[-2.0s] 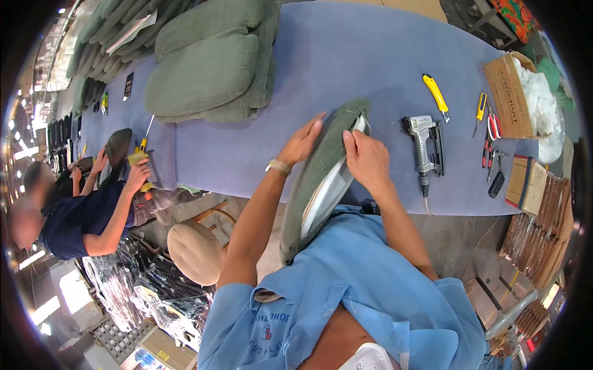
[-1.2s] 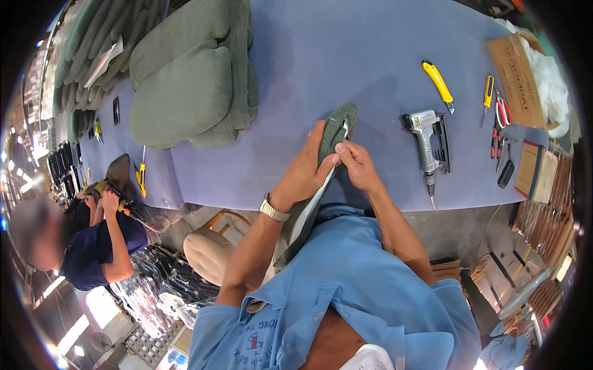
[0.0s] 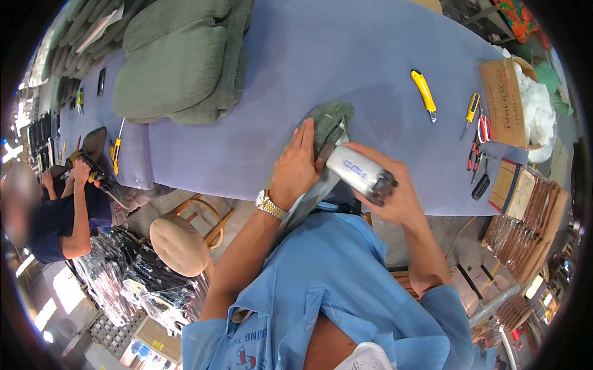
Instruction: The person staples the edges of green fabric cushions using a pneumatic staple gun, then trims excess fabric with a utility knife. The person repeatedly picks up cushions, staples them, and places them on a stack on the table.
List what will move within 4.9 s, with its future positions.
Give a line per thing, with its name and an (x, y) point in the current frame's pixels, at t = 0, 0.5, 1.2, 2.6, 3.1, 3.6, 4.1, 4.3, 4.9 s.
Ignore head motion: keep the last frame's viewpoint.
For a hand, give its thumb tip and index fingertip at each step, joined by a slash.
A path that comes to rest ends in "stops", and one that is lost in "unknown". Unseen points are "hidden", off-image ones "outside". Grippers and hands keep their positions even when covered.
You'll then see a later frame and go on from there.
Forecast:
green fabric cushion with white lining: (317, 166) (308, 158) (309, 154) (306, 160) (307, 159) (306, 163) (304, 165) (304, 165) (310, 157)
silver pneumatic staple gun: (359, 173) (360, 167) (356, 175) (350, 181) (349, 185) (349, 188) (351, 200) (346, 194) (388, 176)
left hand: (324, 157)/(307, 121) (320, 162)/(307, 121) (316, 165)/(310, 121) (313, 173)/(296, 135) (312, 176)/(296, 135) (312, 177)/(298, 137) (309, 178)/(301, 141) (312, 177)/(302, 141) (312, 146)/(308, 119)
right hand: (356, 193)/(352, 147) (353, 184)/(350, 144) (349, 185)/(345, 149) (341, 191)/(339, 157) (342, 194)/(338, 161) (342, 195)/(339, 162) (341, 206)/(338, 176) (338, 202)/(337, 170) (385, 147)/(390, 126)

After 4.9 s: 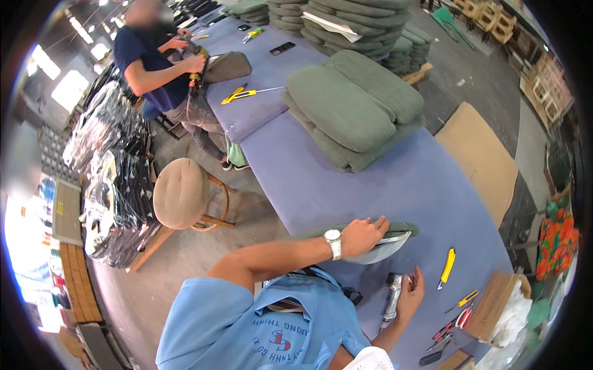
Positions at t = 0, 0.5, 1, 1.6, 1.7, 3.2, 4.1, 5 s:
green fabric cushion with white lining: (366, 242) (389, 224) (396, 228) (407, 219) (408, 217) (353, 191) (353, 185) (353, 185)
white face mask: hidden hidden hidden (166, 78) (171, 75) (220, 107) hidden (295, 218)
left hand: (374, 237)/(386, 221) (350, 288)/(386, 270) (110, 276)/(124, 270) (162, 82)/(171, 81) (168, 77)/(176, 76) (100, 123)/(104, 121) unknown
right hand: (404, 278)/(417, 268) (402, 222)/(414, 210) (410, 235)/(420, 227) (411, 233)/(434, 234) (411, 232)/(434, 233) (354, 173)/(377, 166) (438, 269)/(448, 257) (311, 217)/(308, 203)

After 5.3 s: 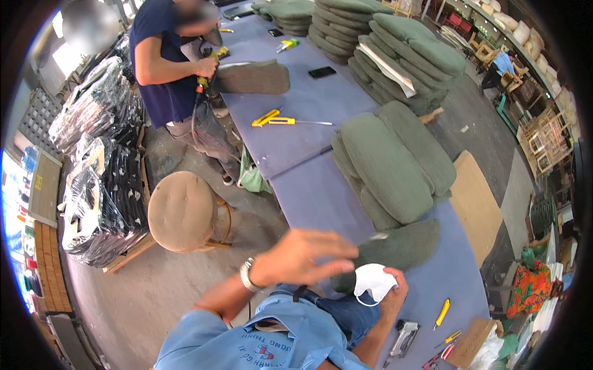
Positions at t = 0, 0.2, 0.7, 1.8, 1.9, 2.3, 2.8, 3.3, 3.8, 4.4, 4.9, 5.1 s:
white face mask: (373, 282) (368, 285) (355, 293) (357, 293) (359, 291) (359, 279) (374, 292) (385, 294) (314, 336) (295, 328) (276, 324) (280, 318)
left hand: (344, 274)/(353, 250) (297, 251)/(288, 184) (254, 320)/(146, 231) (361, 288)/(378, 260) (354, 293)/(363, 278) (349, 277)/(347, 275) (370, 283)/(380, 281) (378, 289)/(399, 271) (319, 326)/(343, 313) (308, 312)/(335, 306) (357, 248)/(374, 230) (345, 225)/(345, 218)
right hand: (382, 281)/(382, 269) (379, 289)/(378, 277) (370, 300)/(367, 283) (357, 288)/(364, 276) (360, 287)/(367, 274) (364, 290)/(377, 269) (380, 298)/(378, 289) (389, 302)/(394, 281) (352, 342)/(341, 319) (313, 339)/(313, 338) (290, 333)/(294, 329) (293, 329)/(296, 324)

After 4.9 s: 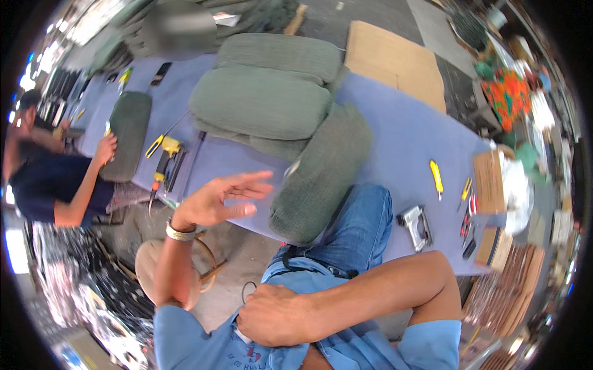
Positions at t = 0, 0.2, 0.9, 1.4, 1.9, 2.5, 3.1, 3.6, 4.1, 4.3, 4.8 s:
green fabric cushion with white lining: (320, 174) (320, 174) (329, 172) (360, 183) (331, 205) (324, 210) (343, 190) (328, 207) stops
white face mask: (243, 331) (236, 327) (236, 220) stops
left hand: (255, 214)/(267, 179) (261, 183)/(261, 175) (306, 200)/(300, 176) (345, 223)/(345, 184) (324, 249)/(331, 213) (342, 172)/(348, 171) (339, 201)/(334, 177) (351, 214)/(342, 187) (352, 213)/(345, 187) unknown
right hand: (259, 331)/(264, 324) (252, 330)/(256, 322) (337, 257)/(319, 226) (375, 173)/(375, 176) (357, 187)/(364, 200) (352, 185)/(347, 185) (347, 189)/(339, 198) (397, 219)/(395, 219) (401, 228)/(422, 215) (402, 225)/(422, 213) (410, 228)/(416, 214)

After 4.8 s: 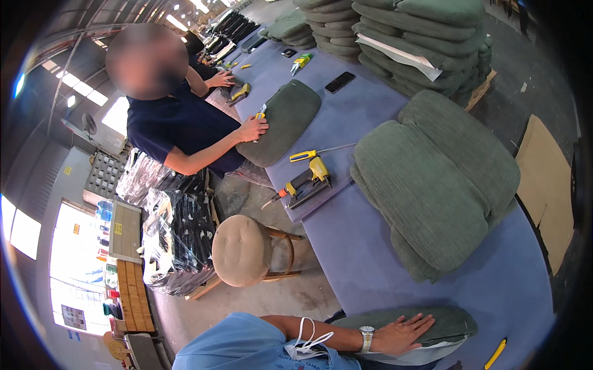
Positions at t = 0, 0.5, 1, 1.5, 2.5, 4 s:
green fabric cushion with white lining: (403, 332) (401, 331) (413, 335) (416, 334) (414, 332) (408, 333)
silver pneumatic staple gun: hidden outside outside (412, 367) (405, 369) (407, 366)
right hand: outside outside/(426, 368) outside/(438, 356) (409, 367)/(433, 348) (403, 365)/(424, 348) (397, 368)/(422, 348)

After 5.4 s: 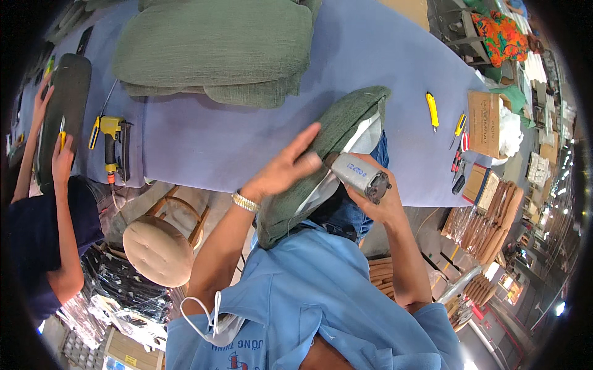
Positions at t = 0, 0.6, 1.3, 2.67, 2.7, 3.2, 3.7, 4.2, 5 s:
green fabric cushion with white lining: (320, 162) (325, 163) (327, 162) (328, 158) (328, 157) (339, 145) (364, 127) stops
silver pneumatic staple gun: (359, 176) (363, 168) (360, 186) (405, 191) (411, 185) (392, 158) (398, 158) stops
left hand: (322, 164)/(318, 126) (325, 175)/(308, 139) (320, 181)/(308, 141) (313, 178)/(299, 137) (315, 175)/(301, 134) (349, 129)/(344, 90) (351, 105)/(351, 95) (354, 107)/(353, 95) (357, 134)/(342, 107)
right hand: (349, 190)/(348, 159) (351, 187)/(353, 158) (351, 202)/(348, 166) (385, 201)/(398, 171) (392, 193)/(405, 167) (409, 143)/(416, 130) (368, 128)/(369, 134) (371, 118)/(358, 132) (365, 127)/(350, 138)

